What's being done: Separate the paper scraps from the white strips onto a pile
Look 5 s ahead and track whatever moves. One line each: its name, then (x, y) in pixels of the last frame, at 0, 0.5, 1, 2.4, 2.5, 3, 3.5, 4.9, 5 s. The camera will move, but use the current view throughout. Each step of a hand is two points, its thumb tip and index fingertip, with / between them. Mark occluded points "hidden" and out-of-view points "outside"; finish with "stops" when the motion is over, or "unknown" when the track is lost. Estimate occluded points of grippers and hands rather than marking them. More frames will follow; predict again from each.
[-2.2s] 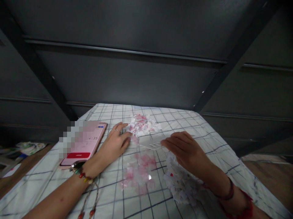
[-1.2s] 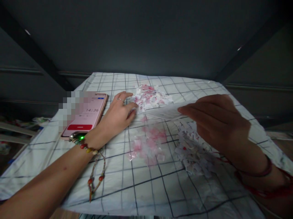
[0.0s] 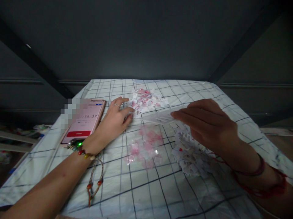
left hand: (131, 114)/(133, 113) (130, 114)/(133, 114) (128, 114)/(132, 113) (128, 114)/(131, 115) (127, 115)/(130, 114) (125, 115)/(131, 116) (124, 114)/(130, 114) (128, 116)/(134, 114) (127, 115)/(133, 114)
right hand: (185, 117)/(173, 118) (178, 115)/(168, 116) (175, 118)/(164, 117) (173, 119)/(163, 118) (172, 120)/(160, 119) (174, 120)/(165, 122) (179, 117)/(168, 118) (189, 113)/(172, 118) (196, 111)/(177, 116)

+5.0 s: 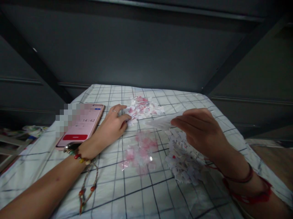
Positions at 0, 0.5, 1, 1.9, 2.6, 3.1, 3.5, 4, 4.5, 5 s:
white slotted paper card: (166, 120) (169, 119) (170, 119) (169, 120) (172, 119) (175, 118) (178, 117) (190, 118) (186, 116) (187, 112)
left hand: (125, 121)/(131, 120) (126, 120)/(131, 119) (126, 120)/(131, 119) (127, 120)/(131, 119) (139, 130)/(142, 126) (135, 126)/(139, 123) (133, 125)/(138, 122) stops
right hand: (187, 121)/(171, 125) (190, 121)/(175, 123) (192, 121)/(176, 124) (191, 121)/(177, 124) (193, 121)/(176, 123) (197, 121)/(179, 121) (201, 119)/(184, 120) (211, 119)/(194, 120) (208, 120)/(190, 119) (209, 115)/(192, 114)

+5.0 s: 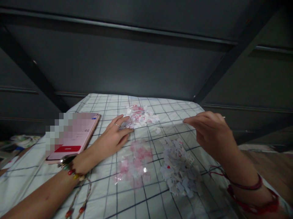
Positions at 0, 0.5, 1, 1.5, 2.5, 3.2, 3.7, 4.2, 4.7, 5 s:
white slotted paper card: (179, 122) (188, 125) (176, 125) (167, 128) (164, 123) (157, 130) (157, 134) (158, 136) (157, 134) (155, 134)
left hand: (126, 134)/(133, 132) (127, 134)/(133, 132) (126, 134)/(133, 132) (126, 134)/(132, 132) (124, 132)/(130, 130) (119, 128)/(124, 126) (115, 127)/(118, 124) stops
right hand: (199, 125)/(184, 125) (205, 126)/(191, 126) (196, 129)/(180, 128) (184, 132)/(170, 133) (179, 129)/(162, 129) (171, 134)/(159, 137) (175, 137)/(161, 140) (176, 137)/(162, 140) (173, 134)/(159, 137) (171, 136)/(158, 140)

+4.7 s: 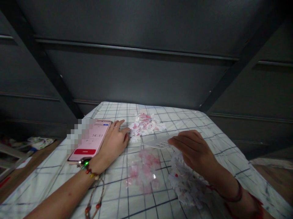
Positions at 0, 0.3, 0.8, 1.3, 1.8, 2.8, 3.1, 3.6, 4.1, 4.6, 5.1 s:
white slotted paper card: (166, 141) (164, 141) (167, 146) (198, 128) (189, 147) (212, 184) (233, 176) outside outside outside hidden
pile of white paper scraps: (188, 179) (188, 179) (188, 179) (188, 179) (188, 179) (188, 179) (188, 179) (201, 208) outside outside outside
left hand: (127, 133)/(130, 130) (127, 133)/(130, 130) (127, 133)/(131, 131) (126, 134)/(129, 130) (135, 140)/(140, 136) (149, 166)/(160, 156) (149, 165)/(160, 156) (154, 184)/(172, 173) (154, 188)/(175, 179) (154, 187)/(171, 176) (146, 158)/(152, 151)
right hand: (181, 142)/(168, 144) (179, 143)/(167, 147) (186, 147)/(171, 149) (223, 132)/(205, 129) (211, 145)/(191, 146) (240, 187)/(217, 185) (279, 190)/(238, 177) outside/(250, 215) unknown

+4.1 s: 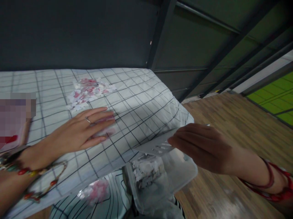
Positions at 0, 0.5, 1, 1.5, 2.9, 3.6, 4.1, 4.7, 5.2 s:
white slotted paper card: (164, 141) (168, 139) (167, 143) (126, 103) (105, 109) (124, 103) (115, 111) (96, 131) (98, 137)
pile of white paper scraps: (147, 164) (146, 171) stops
left hand: (104, 137)/(117, 121) (104, 135)/(116, 122) (88, 118)/(96, 111) (72, 109)/(79, 103) (52, 115)/(61, 117) (52, 130)/(64, 122) (49, 143)/(56, 134) (35, 153)/(49, 142) (20, 159)/(37, 145)
right hand: (178, 145)/(170, 145) (190, 140)/(176, 141) (189, 144)/(175, 147) (133, 95)/(118, 95) (99, 101)/(90, 107) (128, 100)/(115, 98) (112, 111)/(99, 108) (79, 141)/(61, 131) (69, 140)/(65, 143)

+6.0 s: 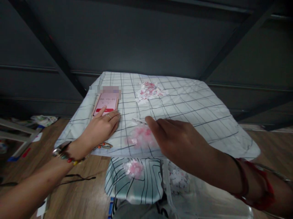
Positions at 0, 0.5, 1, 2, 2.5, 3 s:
white slotted paper card: (146, 125) (132, 159) (137, 164) (171, 121) stops
pile of translucent pink scraps: (142, 137) (129, 167) (135, 173) stops
left hand: (118, 122)/(121, 119) (117, 123)/(121, 118) (118, 123)/(121, 118) (143, 154)/(151, 152) unknown
right hand: (159, 129)/(146, 122) (149, 169)/(134, 154) (153, 181)/(137, 165) (190, 131)/(179, 127) (169, 183)/(162, 164) (168, 185)/(160, 159)

